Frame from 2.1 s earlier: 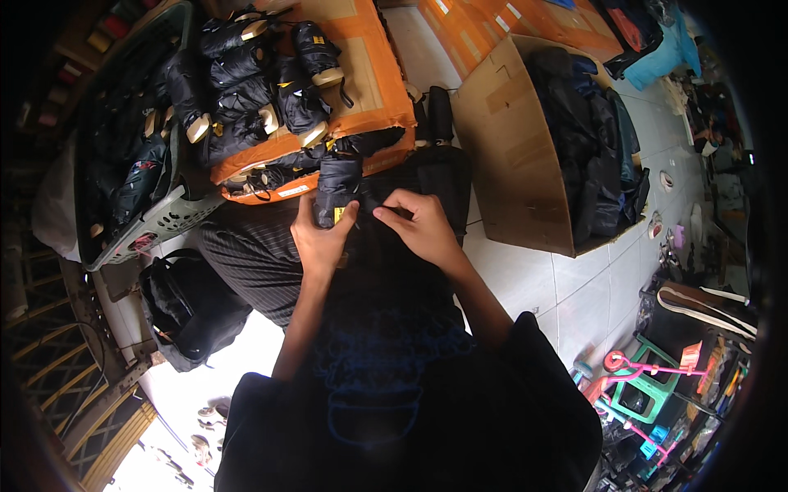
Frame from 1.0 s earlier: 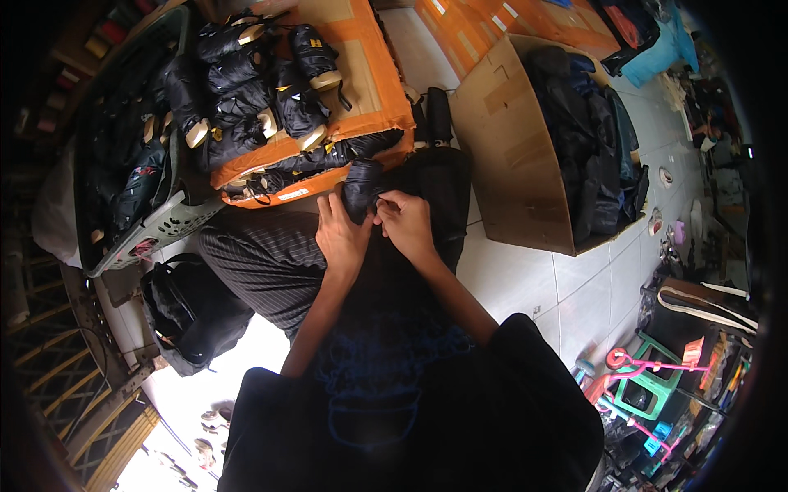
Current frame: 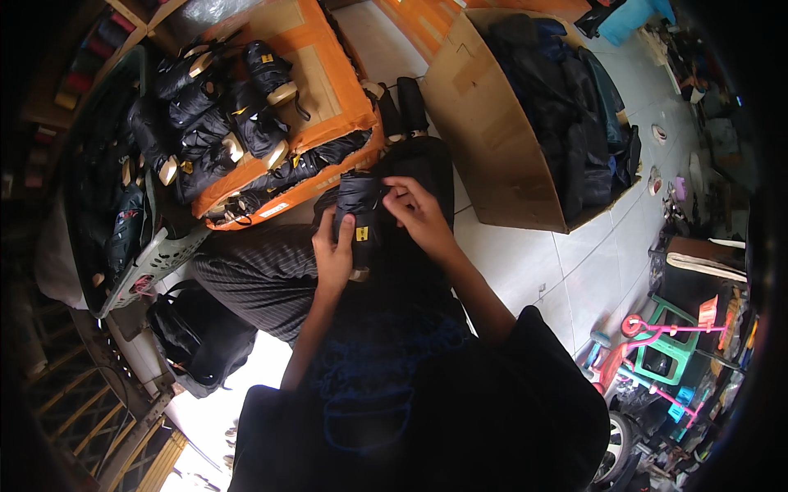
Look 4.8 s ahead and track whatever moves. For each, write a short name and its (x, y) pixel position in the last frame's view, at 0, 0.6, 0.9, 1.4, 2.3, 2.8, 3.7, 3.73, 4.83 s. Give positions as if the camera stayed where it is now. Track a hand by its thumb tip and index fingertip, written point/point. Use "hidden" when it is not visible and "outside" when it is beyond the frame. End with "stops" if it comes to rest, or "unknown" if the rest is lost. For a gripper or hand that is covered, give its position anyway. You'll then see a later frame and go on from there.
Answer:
black folded umbrella with yellow tag: (359, 221) (478, 229) (476, 234) (474, 247) (455, 254) (445, 252) (453, 249) (453, 249) (452, 242)
black umbrella sleeve: hidden (423, 169) (428, 166) (433, 179) (432, 196) (419, 189) (412, 196) stops
left hand: (347, 215)/(347, 208) (409, 168)/(405, 155) (412, 172)/(411, 168) (430, 209)/(440, 196) (423, 225)/(435, 209) (410, 219)/(416, 201) (416, 219)/(419, 192) (417, 220)/(421, 191) (425, 218)/(429, 215)
right hand: (385, 204)/(383, 184) (489, 207)/(470, 202) (491, 218)/(461, 208) (480, 240)/(454, 212) (442, 241)/(445, 218) (429, 250)/(443, 212) (439, 248)/(443, 219) (442, 249)/(445, 220) (446, 220)/(441, 197)

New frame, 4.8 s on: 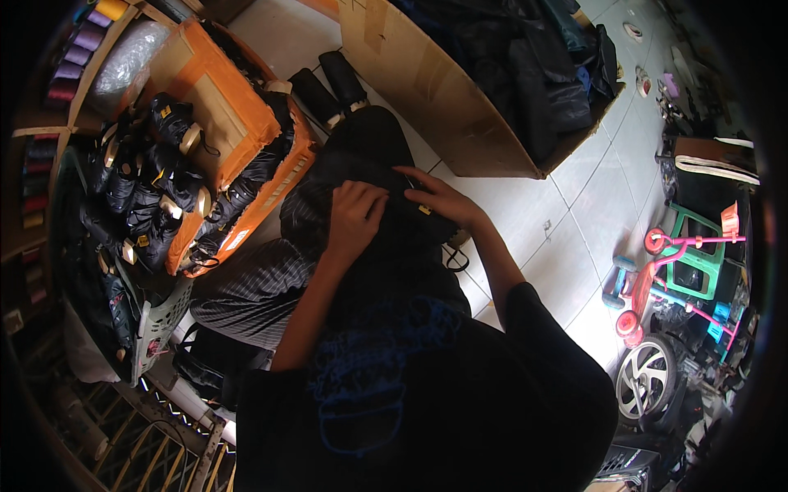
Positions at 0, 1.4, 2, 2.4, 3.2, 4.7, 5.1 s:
black folded umbrella with yellow tag: (421, 214) (384, 250) (389, 259) (385, 249) (360, 173) (341, 79) (332, 78)
black umbrella sleeve: (363, 178) (371, 208) (385, 238) (382, 237) (352, 160) (335, 73) (328, 73)
black folded umbrella with yellow tag: (102, 165) (102, 165) (102, 165) (102, 165) (102, 165) (99, 179) (264, 182)
left hand: (383, 199)/(385, 195) (396, 265)/(385, 245) (396, 291)/(388, 265) (396, 261)/(401, 249) (367, 162)/(360, 159) (112, 178)/(88, 153) (260, 217)/(261, 201)
right hand: (406, 194)/(397, 168) (376, 245)/(378, 223) (387, 276)/(388, 246) (391, 291)/(388, 256) (400, 165)/(370, 167) (362, 101)/(365, 82) (265, 130)/(242, 128)

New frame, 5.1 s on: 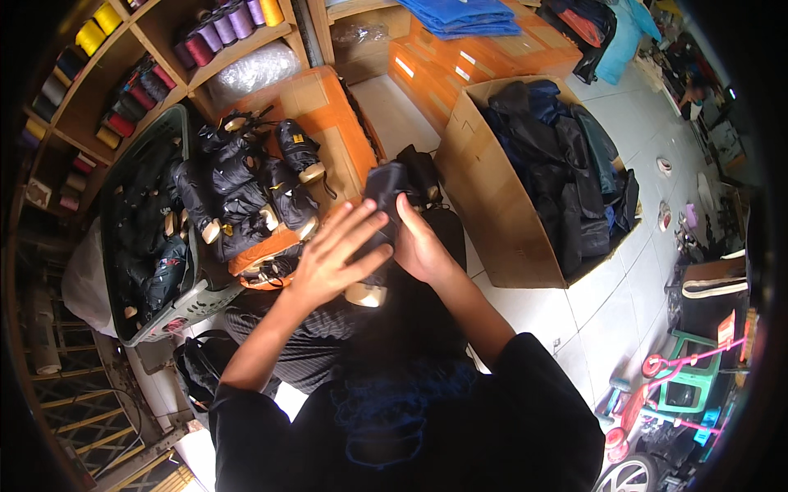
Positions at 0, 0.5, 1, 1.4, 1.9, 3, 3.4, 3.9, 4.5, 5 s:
black folded umbrella with yellow tag: (379, 234) (379, 249) (406, 272) (410, 282) (414, 303) (496, 336) (491, 330) (492, 324) (467, 309) (460, 317)
black umbrella sleeve: hidden hidden hidden (579, 210) (467, 231) (467, 252) (458, 235) (458, 227) (454, 251) (446, 261)
left hand: (371, 257)/(384, 245) (359, 238)/(367, 222) (367, 252)/(415, 248) (403, 273)/(420, 256) (410, 311)/(432, 291) (474, 293)/(480, 286) (468, 276)/(468, 269) (470, 256)/(472, 251) (447, 275)/(456, 261) (440, 285)/(443, 278)
right hand: (401, 197)/(375, 187) (371, 271)/(397, 203) (457, 245)/(464, 223) (576, 224)/(584, 220) (487, 243)/(483, 236) (514, 321)/(491, 318) (509, 310)/(486, 312) (507, 304)/(486, 304) (474, 286)/(462, 276) (456, 300)/(468, 280)

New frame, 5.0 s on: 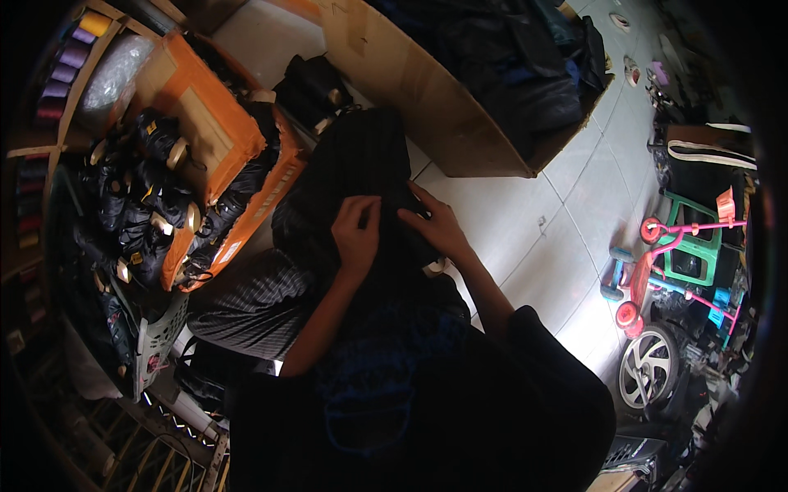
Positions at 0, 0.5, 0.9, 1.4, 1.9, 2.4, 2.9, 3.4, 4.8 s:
black folded umbrella with yellow tag: (412, 231) (422, 238) (449, 246) (447, 235) (414, 233) (400, 246) (397, 253) (391, 247) (375, 250)
black umbrella sleeve: (373, 172) (405, 143) (392, 137) (383, 128) (374, 154) (355, 184) (352, 197) (344, 190) (332, 190)
left hand: (374, 203)/(375, 195) (412, 176)/(416, 166) (422, 172)/(418, 165) (411, 159)/(408, 156) (358, 175)/(354, 172) (348, 210)/(345, 208) (358, 230)/(356, 224) (364, 227)/(359, 223) (341, 234)/(355, 219)
right hand: (401, 213)/(410, 183) (421, 218)/(414, 203) (459, 219)/(440, 210) (457, 211)/(439, 201) (410, 208)/(379, 192) (389, 232)/(383, 198) (389, 236)/(387, 199) (378, 223)/(389, 195) (373, 226)/(368, 204)

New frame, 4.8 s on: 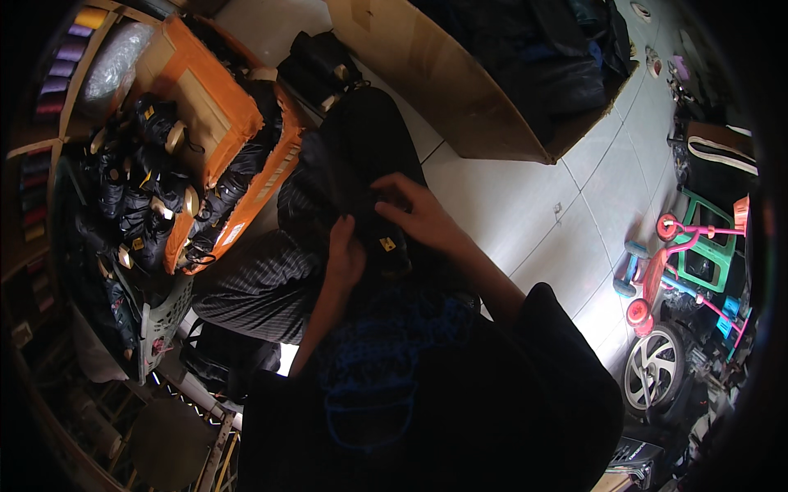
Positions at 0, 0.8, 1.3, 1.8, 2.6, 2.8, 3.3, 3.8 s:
black folded umbrella with yellow tag: (382, 234) (383, 236) (382, 237) (384, 236) (383, 239) (381, 242) (377, 247) (375, 249)
black umbrella sleeve: (337, 170) (341, 165) (342, 164) (347, 160) (351, 162) (348, 170) (339, 172) (338, 177)
left hand: (346, 215)/(362, 200) (362, 219)/(370, 209) (369, 218)/(372, 210) (381, 218)/(377, 209) (370, 217)/(372, 211) (363, 222)/(372, 216) (344, 222)/(371, 208) (340, 227)/(380, 208)
right hand: (380, 209)/(375, 185) (376, 218)/(387, 201) (379, 194)/(379, 189) (384, 188)/(387, 187) (389, 206)/(395, 202) (387, 213)/(393, 207) (390, 225)/(390, 218) (381, 217)/(378, 207)

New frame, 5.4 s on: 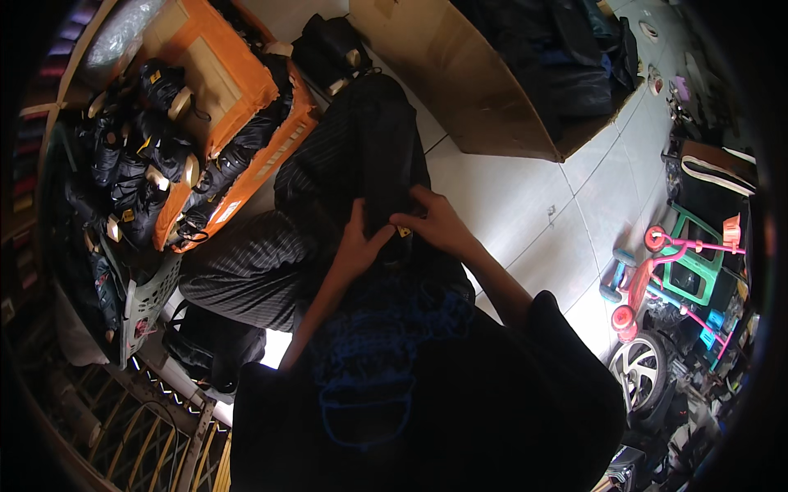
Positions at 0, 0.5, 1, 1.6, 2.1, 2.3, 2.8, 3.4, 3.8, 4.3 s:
black folded umbrella with yellow tag: (392, 221) (391, 224) (393, 227) (387, 227) (381, 226) (381, 231) (380, 224) (341, 39) (338, 47) (349, 40)
black umbrella sleeve: (383, 154) (384, 157) (384, 163) (379, 190) (373, 199) (375, 215) (376, 214) (336, 33) (331, 42) (345, 35)
black folded umbrella with wooden handle: (87, 203) (87, 203) (87, 203) (87, 203) (87, 203) (87, 203) (87, 203) (87, 203) (92, 212) (76, 186)
left hand: (386, 220)/(374, 201) (383, 219)/(374, 213) (383, 217)/(373, 208) (381, 240)/(372, 222) (388, 251)/(381, 226) (389, 265)/(381, 237) (389, 264)/(382, 232) (281, 192)/(282, 183) (105, 177)/(70, 184) (91, 184)/(67, 185)
right hand: (394, 219)/(408, 204) (395, 218)/(410, 217) (388, 217)/(393, 206) (382, 245)/(386, 230) (394, 230)/(396, 219) (395, 255)/(399, 236) (390, 255)/(391, 227) (324, 64)/(342, 59) (335, 75)/(342, 66) (437, 140)/(434, 136)

